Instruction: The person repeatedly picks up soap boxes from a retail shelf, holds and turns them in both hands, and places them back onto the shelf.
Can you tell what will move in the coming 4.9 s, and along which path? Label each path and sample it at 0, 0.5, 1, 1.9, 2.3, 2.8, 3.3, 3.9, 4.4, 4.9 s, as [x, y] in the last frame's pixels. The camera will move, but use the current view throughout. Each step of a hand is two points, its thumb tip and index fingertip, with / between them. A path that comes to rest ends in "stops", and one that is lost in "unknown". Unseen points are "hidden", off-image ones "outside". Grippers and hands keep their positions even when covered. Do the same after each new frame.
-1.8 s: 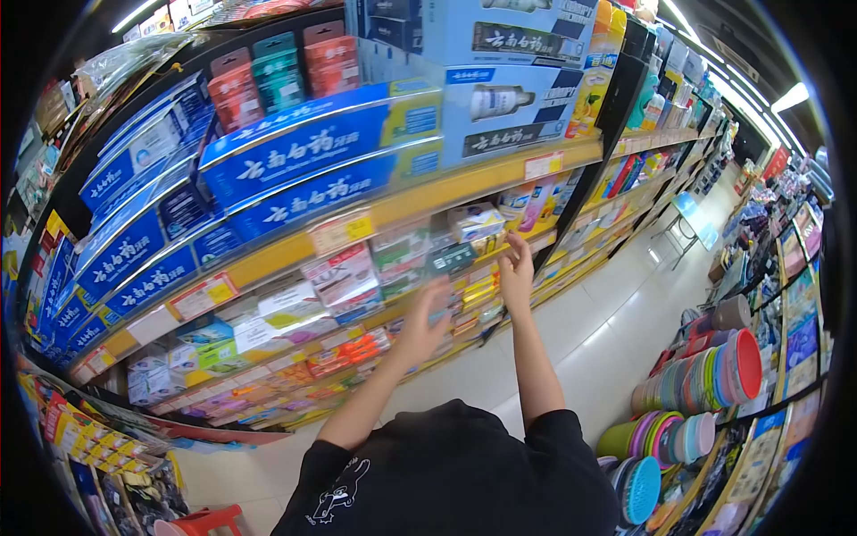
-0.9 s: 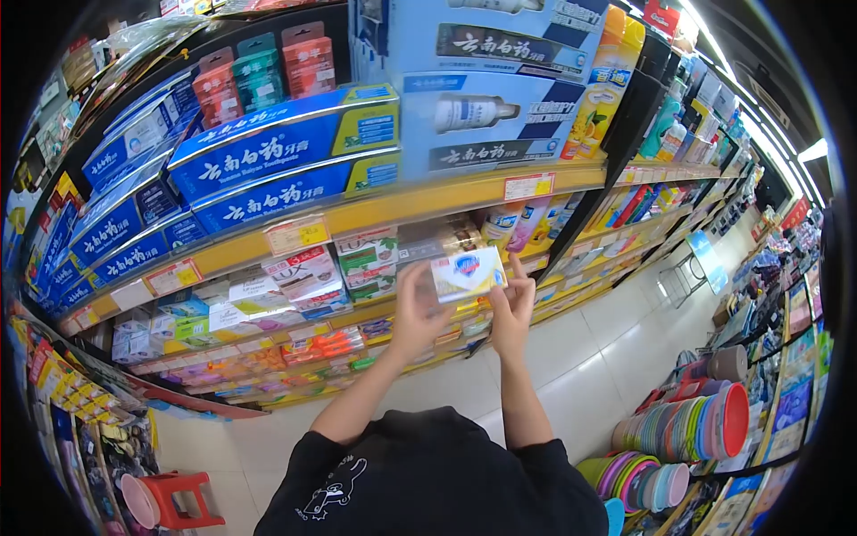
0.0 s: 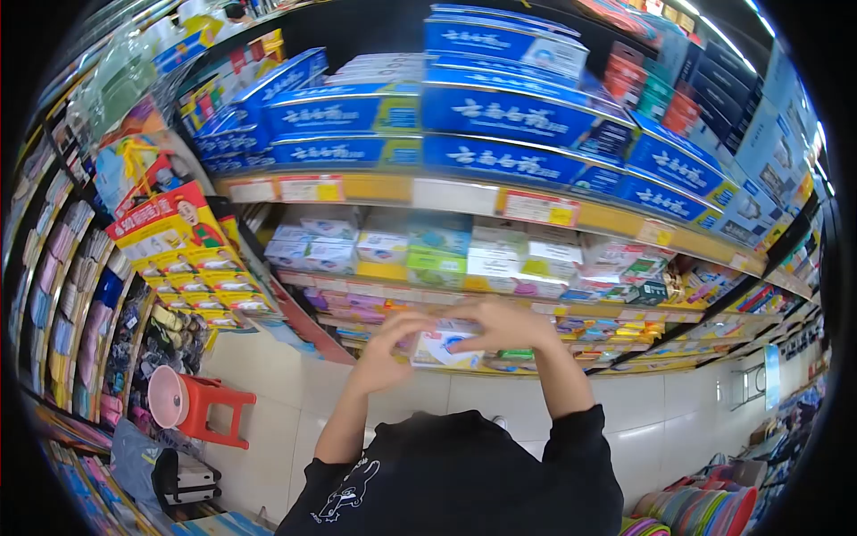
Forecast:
white Safeguard soap box: [446, 344] [373, 244] [380, 241] stops
blue soap box with leaf print: [439, 224] [439, 224] [434, 230] [499, 338] [618, 354] [668, 281] stops
blue soap box with leaf print: hidden hidden hidden [430, 225] [430, 225] [430, 225] [430, 225] [430, 225] [428, 243] [504, 352]
left hand: [421, 360]/[431, 328] [339, 348]/[336, 329] [366, 341]/[369, 327] [480, 360]/[465, 316] [604, 376]/[605, 347] [665, 324]/[665, 285] [611, 341]/[615, 333] [415, 261]/[404, 234] [416, 257]/[405, 227] [486, 355]/[478, 320]
right hand: [455, 349]/[443, 315] [383, 275]/[382, 254] [418, 243]/[426, 220] [518, 340]/[540, 315] [633, 365]/[642, 354] [677, 287]/[689, 278] [659, 300]/[668, 296] [454, 255]/[453, 232] [449, 263]/[444, 235] [516, 372]/[563, 329]

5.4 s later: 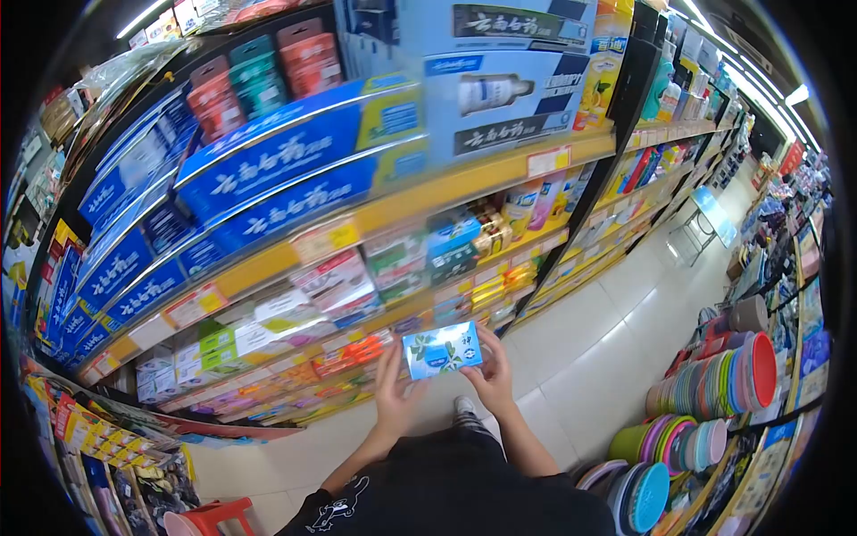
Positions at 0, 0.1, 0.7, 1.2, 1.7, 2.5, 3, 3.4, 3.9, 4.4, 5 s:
blue soap box with leaf print: [442, 350] [462, 330] [450, 232] stops
blue soap box with leaf print: hidden hidden hidden hidden hidden [183, 354] [249, 409] [408, 331] [505, 231] [446, 216] [485, 237]
left hand: [426, 380]/[403, 345] [448, 363]/[426, 332] [485, 277]/[449, 243] [406, 350]/[393, 333] [213, 362]/[194, 344] [177, 365]/[159, 353] [238, 412]/[215, 393] [408, 359]/[363, 315] [496, 270]/[469, 233] [478, 303]/[455, 274] [455, 307]/[441, 285]
right hand: [458, 370]/[476, 331] [483, 349]/[497, 314] [472, 231]/[482, 208] [486, 244]/[494, 229] [303, 390]/[300, 386] [270, 422]/[257, 407] [278, 416]/[279, 388] [436, 353]/[451, 324] [522, 249]/[532, 221] [460, 219]/[465, 182] [499, 257]/[515, 223]

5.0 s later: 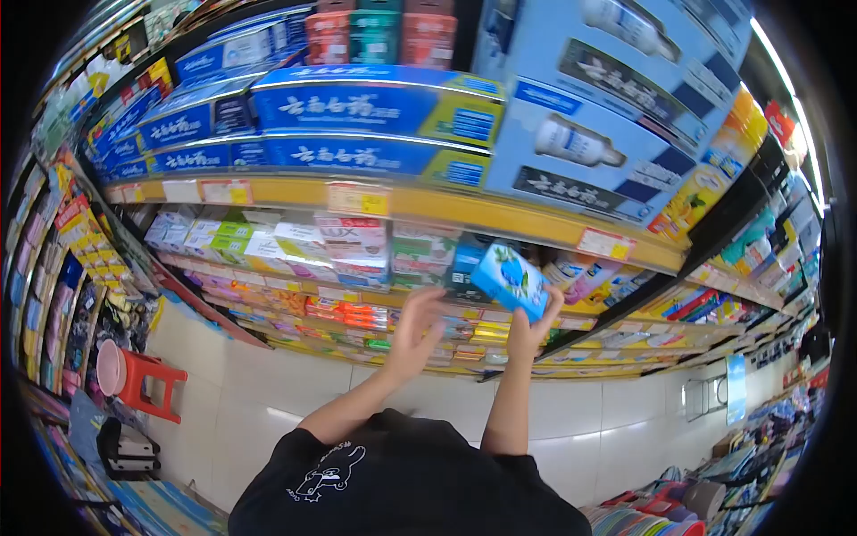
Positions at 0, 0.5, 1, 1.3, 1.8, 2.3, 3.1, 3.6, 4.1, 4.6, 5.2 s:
blue soap box with leaf print: [470, 251] [470, 251] [470, 251] [470, 251] [470, 251] [470, 251] [488, 248] [460, 314] [249, 286] [230, 214] [233, 213]
blue soap box with leaf print: [510, 281] [279, 283] [211, 213] hidden hidden hidden hidden hidden hidden hidden hidden
left hand: [442, 325]/[442, 298] [255, 308]/[247, 291] [200, 227]/[192, 205] [230, 206]/[227, 189] [228, 264]/[229, 259] [382, 323]/[385, 309] [460, 353]/[465, 340] [391, 337]/[384, 299] [242, 301]/[230, 272] [226, 222]/[219, 199] [268, 301]/[268, 287]
right hand: [511, 306]/[545, 284] [298, 311]/[312, 268] [223, 228]/[232, 211] [240, 183]/[245, 170] [268, 319]/[274, 307] [492, 299]/[500, 294] [493, 262]/[518, 234] [457, 341]/[511, 302] [261, 303]/[266, 272] [242, 218]/[245, 211] [334, 292]/[333, 286]

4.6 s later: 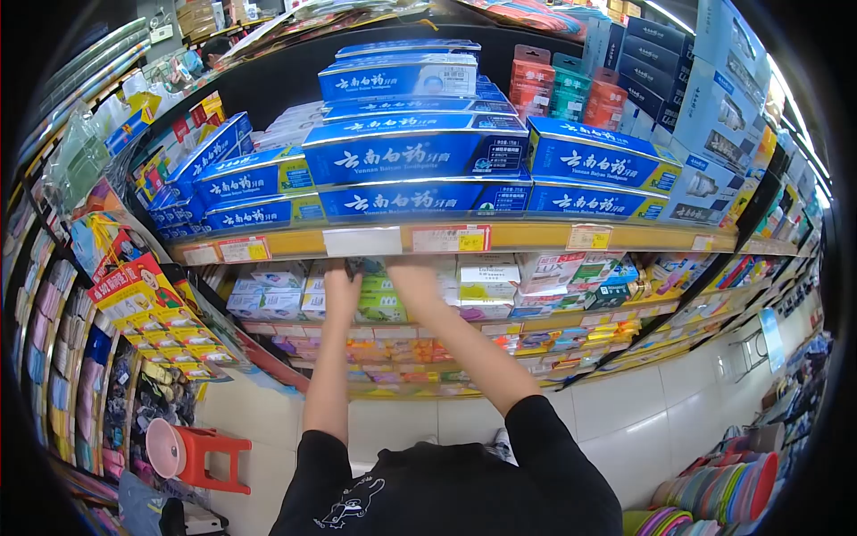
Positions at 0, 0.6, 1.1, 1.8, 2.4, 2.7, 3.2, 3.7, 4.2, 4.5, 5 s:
blue soap box with leaf print: [620, 277] [620, 277] [607, 273] [643, 326] [486, 327] [389, 296] [367, 274] stops
white and yellow soap box: [489, 275] [489, 275] [489, 275] [489, 275] [489, 275] [489, 275] [489, 275] [489, 277] [480, 302] [506, 313] [630, 324]
left hand: [359, 276]/[344, 251] [459, 350]/[460, 336] [585, 372]/[591, 363] [630, 344]/[627, 318] [460, 352]/[447, 341] [364, 315]/[354, 305] [354, 287]/[334, 270] [462, 302]/[461, 270] [460, 319]/[456, 306] [490, 335]/[473, 317] [614, 346]/[610, 313]
right hand: [394, 269]/[394, 262] [541, 323]/[546, 317] [624, 267]/[635, 268] [664, 323]/[661, 305] [525, 341]/[528, 310] [423, 324]/[428, 281] [395, 306]/[406, 276] [487, 318]/[513, 297] [497, 319]/[521, 296] [516, 327]/[538, 298] [639, 335]/[650, 320]

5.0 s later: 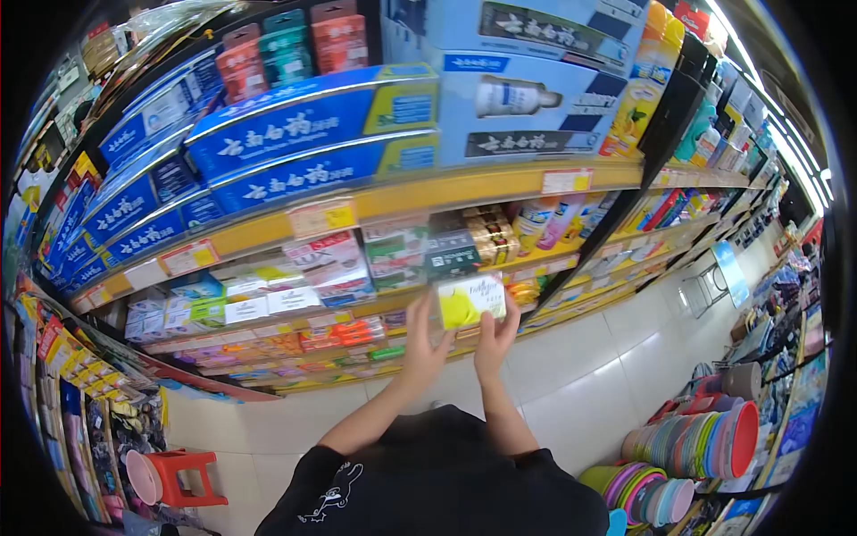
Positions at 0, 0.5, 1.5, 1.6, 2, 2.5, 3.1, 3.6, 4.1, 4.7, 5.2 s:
white and yellow soap box: [471, 300] [487, 224] [484, 221] [484, 221] [484, 221] [484, 221] [484, 221] [484, 221] hidden hidden hidden
white and yellow soap box: hidden hidden [269, 269] [269, 269] [265, 277] [247, 318] [408, 350] [500, 262] [492, 222] stops
left hand: [449, 330]/[430, 292] [487, 244]/[470, 231] [252, 325]/[239, 303] [246, 310]/[237, 291] [261, 335]/[258, 325] [244, 350]/[221, 317] [387, 360]/[376, 333] [476, 288]/[467, 255] [485, 242]/[465, 213] [351, 358]/[351, 348] [270, 384]/[270, 380]
right hand: [487, 313]/[504, 292] [490, 232]/[507, 218] [283, 317]/[286, 299] [264, 298]/[260, 281] [267, 288]/[263, 273] [252, 333]/[250, 309] [422, 358]/[447, 323] [510, 285]/[533, 254] [500, 239]/[530, 215] [343, 349]/[337, 341] [276, 282]/[276, 255]

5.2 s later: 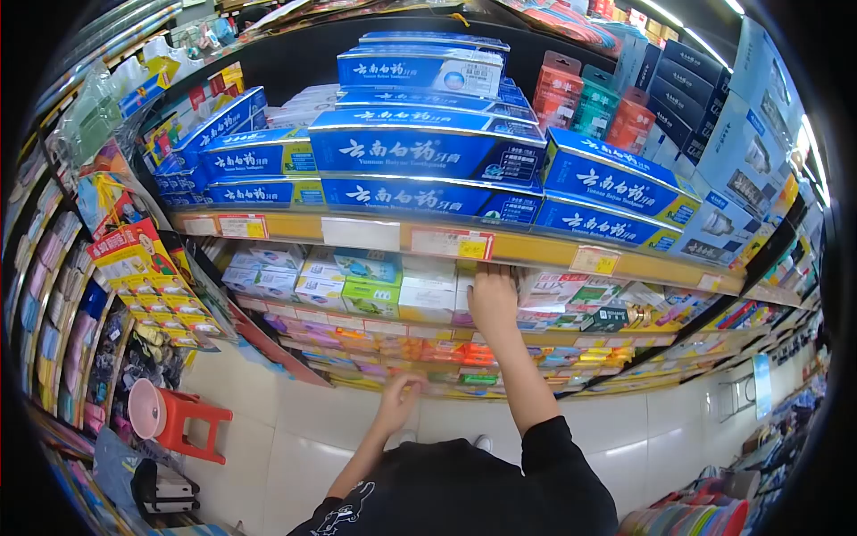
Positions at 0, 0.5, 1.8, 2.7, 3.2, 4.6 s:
white and yellow soap box: [482, 272] [481, 279] [636, 357] [654, 292] [655, 341] [479, 283]
left hand: [418, 386]/[420, 382] [413, 382]/[416, 380] [614, 376]/[614, 348] [639, 292]/[633, 271] [629, 357]/[633, 337] [464, 286]/[462, 260]
right hand: [472, 291]/[482, 265] [486, 291]/[486, 267] [641, 377]/[657, 362] [664, 306]/[675, 295] [667, 355]/[673, 350] [476, 321]/[503, 296]

